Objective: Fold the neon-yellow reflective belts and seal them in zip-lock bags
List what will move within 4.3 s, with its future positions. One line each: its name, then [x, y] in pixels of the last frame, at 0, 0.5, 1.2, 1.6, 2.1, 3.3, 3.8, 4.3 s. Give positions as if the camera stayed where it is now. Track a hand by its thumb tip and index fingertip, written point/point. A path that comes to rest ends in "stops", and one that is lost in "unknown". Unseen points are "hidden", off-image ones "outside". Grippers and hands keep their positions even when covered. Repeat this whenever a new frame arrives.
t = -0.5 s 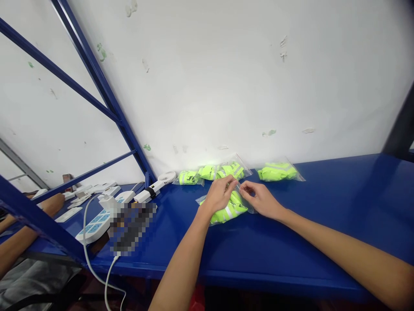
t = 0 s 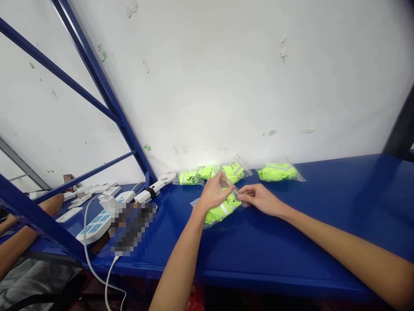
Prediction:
zip-lock bag with neon-yellow reflective belt: [219, 207] [216, 207] [219, 208] [219, 209] [218, 208] [227, 214] [227, 203] [227, 201]
left hand: [235, 186]/[228, 182] [232, 193]/[232, 187] [234, 191]/[236, 183] [235, 191]/[237, 184] [233, 186]/[231, 177] [239, 190]/[235, 179] [226, 179]/[227, 178] [233, 185]/[233, 173]
right hand: [238, 196]/[238, 200] [237, 195]/[237, 203] [237, 195]/[237, 200] [237, 194]/[238, 200] [238, 191]/[239, 197] [239, 188]/[243, 197] [243, 182]/[244, 190] [243, 185]/[244, 191]

